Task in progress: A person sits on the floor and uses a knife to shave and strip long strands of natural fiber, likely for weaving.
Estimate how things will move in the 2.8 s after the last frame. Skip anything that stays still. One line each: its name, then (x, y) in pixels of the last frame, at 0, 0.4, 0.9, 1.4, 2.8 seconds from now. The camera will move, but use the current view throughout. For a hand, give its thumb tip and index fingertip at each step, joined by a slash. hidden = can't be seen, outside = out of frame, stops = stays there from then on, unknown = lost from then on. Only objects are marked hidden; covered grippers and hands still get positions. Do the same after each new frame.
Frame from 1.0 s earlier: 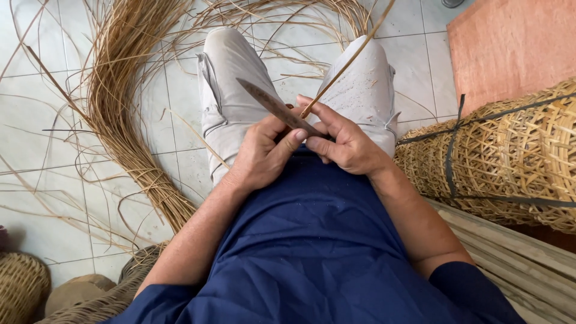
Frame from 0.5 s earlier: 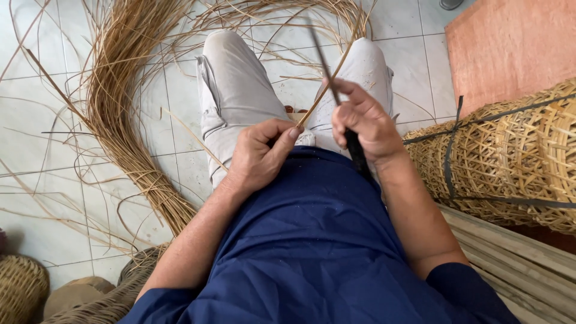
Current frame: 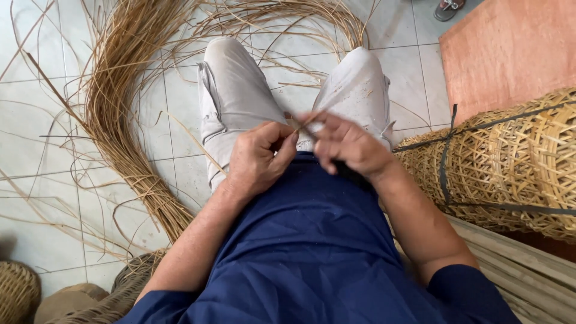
black-handled knife: (320, 146) (316, 131) (320, 137) (365, 77) (341, 107)
left hand: (297, 134)/(295, 137) (294, 132)/(297, 141) (292, 137)/(296, 148) stops
right hand: (316, 147)/(299, 117) (319, 141)/(305, 109) (322, 145)/(307, 113) (369, 91)/(352, 59) (341, 116)/(328, 83)

